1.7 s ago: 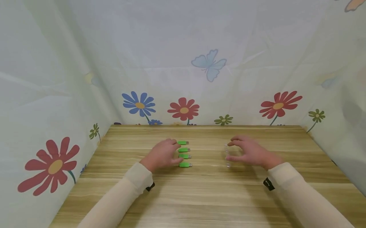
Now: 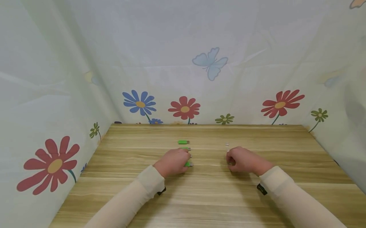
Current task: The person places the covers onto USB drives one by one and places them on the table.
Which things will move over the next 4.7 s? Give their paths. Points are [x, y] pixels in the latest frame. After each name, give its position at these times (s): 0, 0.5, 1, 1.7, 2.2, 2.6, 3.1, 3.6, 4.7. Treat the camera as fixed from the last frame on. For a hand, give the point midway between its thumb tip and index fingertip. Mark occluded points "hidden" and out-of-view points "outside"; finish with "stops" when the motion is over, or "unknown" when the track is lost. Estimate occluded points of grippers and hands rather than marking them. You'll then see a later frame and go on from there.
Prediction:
green USB drive: [188, 164] [188, 164] [188, 165] [189, 164] [187, 162] [186, 162] [189, 162] [193, 163] [200, 165]
clear USB cap: hidden hidden hidden hidden hidden [230, 163] [227, 163] [224, 164] [218, 165]
left hand: [189, 163] [189, 165] [188, 164] [189, 163] [189, 162] [188, 162] [193, 163] [195, 164] [202, 166]
right hand: [232, 164] [232, 164] [233, 164] [234, 164] [233, 163] [231, 163] [228, 163] [225, 164] [219, 165]

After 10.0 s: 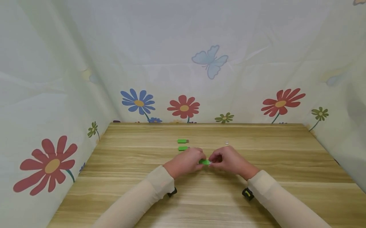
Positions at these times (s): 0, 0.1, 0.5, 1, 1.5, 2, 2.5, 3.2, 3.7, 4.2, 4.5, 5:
left hand: [206, 163] [206, 164] [207, 165] [206, 165] [206, 166] [205, 166] [198, 154] [189, 153] [186, 157] stops
right hand: [211, 163] [211, 163] [211, 164] [212, 165] [212, 165] [212, 162] [224, 154] [228, 156] [229, 157] stops

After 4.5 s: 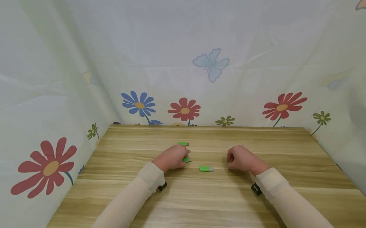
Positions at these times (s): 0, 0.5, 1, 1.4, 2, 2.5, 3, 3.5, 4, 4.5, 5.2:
green USB drive: [186, 160] [187, 160] [189, 160] [190, 162] [192, 165] [195, 167] [199, 168] [202, 169] stops
clear USB cap: hidden hidden hidden [228, 162] [224, 164] [219, 167] [216, 169] [215, 169] stops
left hand: [186, 161] [187, 161] [190, 160] [192, 163] [194, 164] [198, 167] [201, 168] [204, 169] [204, 169] stops
right hand: [231, 162] [231, 162] [232, 161] [231, 162] [226, 163] [220, 166] [218, 169] [217, 169] stops

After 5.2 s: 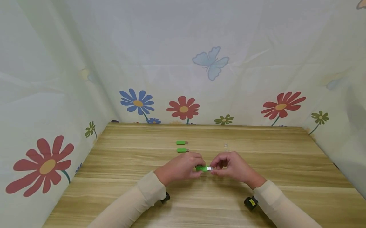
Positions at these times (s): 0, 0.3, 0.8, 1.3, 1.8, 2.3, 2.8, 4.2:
green USB drive: [203, 168] [203, 168] [204, 168] [203, 167] [204, 163] [203, 157] [202, 156] [204, 161]
clear USB cap: [211, 168] [211, 168] [211, 168] [209, 167] [210, 163] [209, 158] [208, 156] [209, 161]
left hand: [206, 169] [206, 169] [207, 169] [206, 168] [206, 164] [207, 160] [204, 158] [203, 161]
right hand: [213, 168] [213, 168] [212, 168] [210, 168] [210, 163] [209, 158] [210, 157] [212, 160]

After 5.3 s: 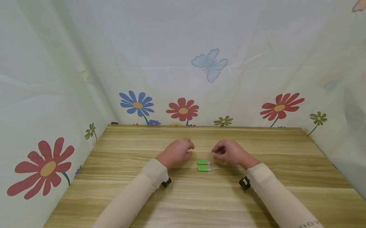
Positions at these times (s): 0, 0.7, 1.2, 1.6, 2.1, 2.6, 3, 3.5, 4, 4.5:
green USB drive: hidden [184, 151] [184, 151] [184, 152] [184, 152] [184, 153] [184, 152] [186, 152] [189, 155] [194, 159]
clear USB cap: hidden [225, 152] hidden hidden hidden hidden hidden [224, 154] [221, 157] [216, 161]
left hand: [195, 150] [187, 151] [186, 150] [184, 153] [184, 153] [183, 153] [184, 153] [188, 154] [192, 155] [196, 159]
right hand: [216, 153] [226, 151] [228, 152] [228, 153] [230, 155] [230, 154] [229, 153] [225, 155] [222, 158] [217, 162]

